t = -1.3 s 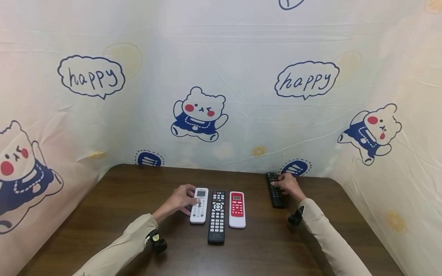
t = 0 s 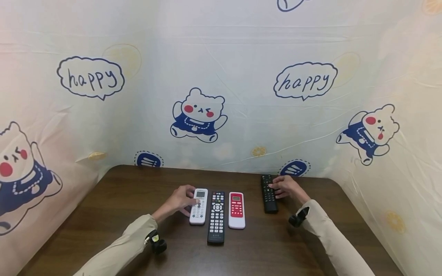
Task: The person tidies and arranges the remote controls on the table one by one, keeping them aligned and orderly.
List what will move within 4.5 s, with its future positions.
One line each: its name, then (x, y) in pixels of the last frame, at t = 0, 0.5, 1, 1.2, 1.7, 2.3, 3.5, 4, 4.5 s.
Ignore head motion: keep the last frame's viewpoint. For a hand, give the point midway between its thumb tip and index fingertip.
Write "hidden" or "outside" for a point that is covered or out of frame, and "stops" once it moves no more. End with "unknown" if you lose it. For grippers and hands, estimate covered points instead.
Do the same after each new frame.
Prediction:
black remote with small dark buttons: (269, 193) (266, 197) (264, 202) (263, 203) (260, 208) (258, 213) stops
right hand: (266, 185) (263, 187) (261, 192) (259, 193) (256, 198) (254, 202) (256, 204) (256, 203) (259, 191)

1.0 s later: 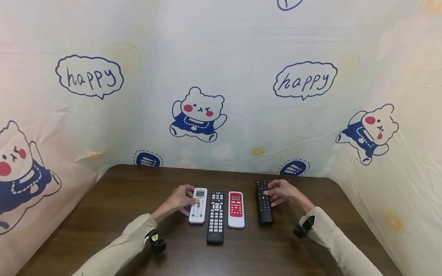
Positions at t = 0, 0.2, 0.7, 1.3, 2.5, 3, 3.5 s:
black remote with small dark buttons: (264, 202) (262, 203) (259, 208) (257, 212) stops
right hand: (260, 191) (259, 193) (256, 197) (254, 201) (255, 203) (255, 202) (258, 190)

